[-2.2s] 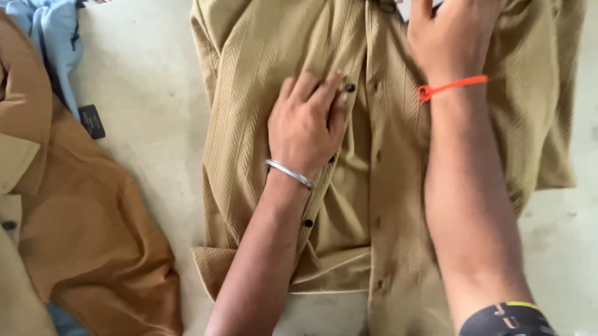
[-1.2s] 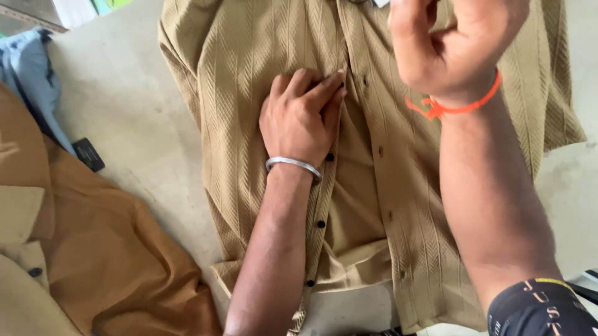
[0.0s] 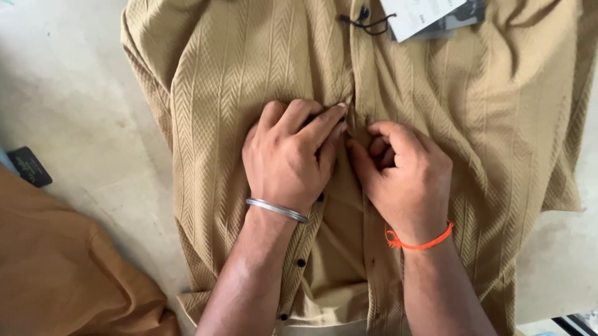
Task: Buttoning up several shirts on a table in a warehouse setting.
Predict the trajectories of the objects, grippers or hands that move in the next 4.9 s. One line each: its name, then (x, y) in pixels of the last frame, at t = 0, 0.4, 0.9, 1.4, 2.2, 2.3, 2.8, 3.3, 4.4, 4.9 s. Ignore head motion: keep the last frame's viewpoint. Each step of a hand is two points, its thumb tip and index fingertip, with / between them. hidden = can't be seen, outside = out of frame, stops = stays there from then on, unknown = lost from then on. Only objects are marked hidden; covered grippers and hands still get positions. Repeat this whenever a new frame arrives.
khaki textured button-up shirt with hang tags: (360, 140) (361, 140) (360, 141) (357, 142) (357, 149) (358, 156) (362, 161) (372, 166) (372, 157) (369, 157)
left hand: (341, 124)/(341, 106) (340, 128)/(348, 106) (326, 137)/(351, 106) (332, 137)/(349, 108) (332, 139)/(350, 114) (338, 147)/(353, 120) (350, 152)/(365, 127) (352, 146)/(371, 126) (360, 134)/(367, 120) (362, 134)/(367, 108)
right hand: (357, 143)/(374, 131) (372, 135)/(379, 123) (378, 121)/(380, 110) (359, 128)/(375, 117) (386, 129)/(385, 128) (390, 136)/(389, 133) (373, 150)/(382, 140) (387, 135)/(389, 140) (392, 134)/(391, 131) (394, 133)/(387, 131)

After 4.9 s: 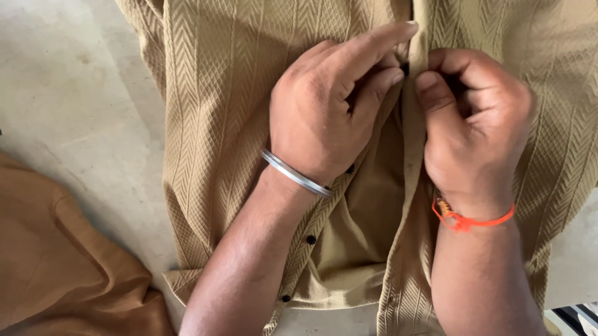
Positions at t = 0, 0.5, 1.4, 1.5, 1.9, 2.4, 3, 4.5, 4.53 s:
khaki textured button-up shirt with hang tags: (397, 103) (391, 104) (383, 106) (384, 105) (384, 101) (396, 85) (379, 132) (329, 193) (329, 191)
left hand: (395, 70)/(403, 36) (387, 64)/(388, 45) (368, 62)/(370, 48) (368, 62)/(372, 45) (372, 57)/(367, 50) (379, 62)/(362, 25) outside (308, 258)/(311, 234) (306, 253)/(310, 230)
right hand: (424, 77)/(417, 76) (435, 70)/(414, 70) (397, 76)/(411, 54) (394, 77)/(410, 58) (410, 65)/(408, 55) (430, 26)/(428, 19) outside (321, 232)/(349, 213) (323, 230)/(347, 213)

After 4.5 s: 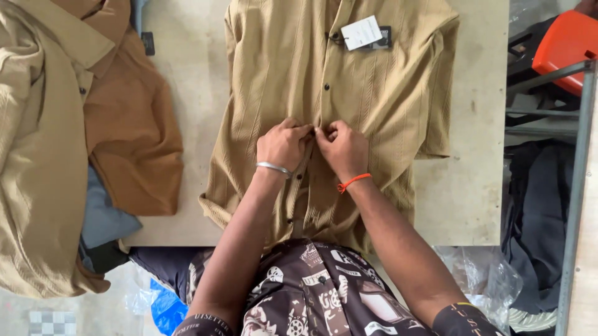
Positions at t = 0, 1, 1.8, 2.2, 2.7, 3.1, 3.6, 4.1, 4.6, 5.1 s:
left hand: (307, 134)/(312, 128) (311, 130)/(312, 124) (314, 132)/(315, 124) (319, 133)/(316, 124) (311, 127)/(312, 119) (310, 125)/(310, 120) (311, 125)/(313, 120) (307, 126)/(310, 117) (308, 127)/(312, 109) (311, 127)/(314, 114)
right hand: (317, 130)/(329, 133) (326, 130)/(324, 133) (330, 132)/(324, 131) (327, 134)/(324, 128) (323, 135)/(318, 122) (318, 131)/(323, 121) (323, 128)/(326, 121) (323, 127)/(323, 120) (318, 129)/(323, 123) (322, 128)/(325, 124)

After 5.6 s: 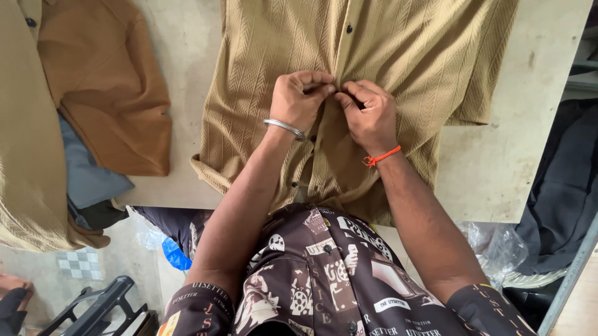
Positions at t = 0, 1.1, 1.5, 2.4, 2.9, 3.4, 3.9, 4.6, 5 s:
khaki textured button-up shirt with hang tags: (345, 61) (346, 63) (344, 68) (333, 64) (333, 47) (332, 46) (334, 48) (349, 48) (372, 68)
left hand: (330, 88)/(331, 81) (335, 90)/(333, 79) (329, 96)/(332, 91) (277, 81)/(267, 64) (271, 64)/(243, 25) (271, 64)/(244, 27) (271, 63)/(245, 24) (286, 57)/(259, 15) (305, 206)/(317, 183)
right hand: (339, 95)/(344, 88) (346, 97)/(346, 95) (346, 100)/(343, 96) (365, 83)/(386, 50) (362, 54)/(391, 13) (363, 57)/(390, 17) (363, 58)/(392, 17) (384, 71)/(392, 39) (337, 217)/(354, 194)

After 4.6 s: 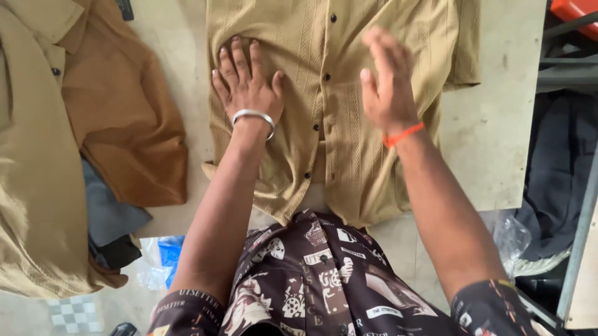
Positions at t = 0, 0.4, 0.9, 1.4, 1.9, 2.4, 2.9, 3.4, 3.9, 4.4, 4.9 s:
khaki textured button-up shirt with hang tags: (334, 56) (356, 70) (351, 65) (349, 65) (354, 66) (351, 68) stops
left hand: (279, 72)/(252, 39) (310, 203)/(319, 181) (307, 195)/(315, 187) (309, 210)/(318, 186) (330, 145)/(338, 131) (331, 144)/(336, 131) (335, 144)/(341, 136) (338, 142)/(344, 134) (337, 141)/(341, 134) stops
right hand: (366, 71)/(368, 41) (343, 212)/(356, 189) (353, 215)/(345, 192) (345, 218)/(335, 198) (343, 145)/(353, 135) (346, 138)/(353, 136) (356, 135)/(354, 138) (345, 146)/(349, 139) (352, 141)/(355, 136) (352, 141)/(349, 143) (354, 143)/(349, 140)

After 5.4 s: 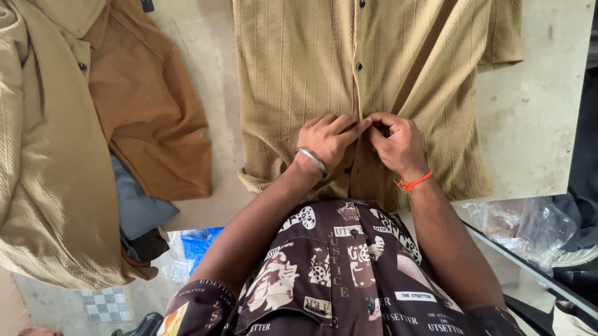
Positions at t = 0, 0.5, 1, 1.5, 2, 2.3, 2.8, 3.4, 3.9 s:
left hand: (351, 134)/(367, 116) (351, 125)/(351, 116) (351, 124)/(351, 114) (347, 87)/(355, 68) (351, 85)/(353, 73) (352, 82)/(351, 78) (351, 133)/(352, 129) (349, 185)/(349, 170) (351, 176)/(355, 167)
right hand: (368, 127)/(366, 121) (363, 129)/(364, 119) (363, 132)/(364, 118) (371, 98)/(371, 83) (361, 97)/(359, 71) (363, 95)/(365, 77) (357, 178)/(366, 174) (354, 177)/(369, 174) (371, 174)/(375, 172)

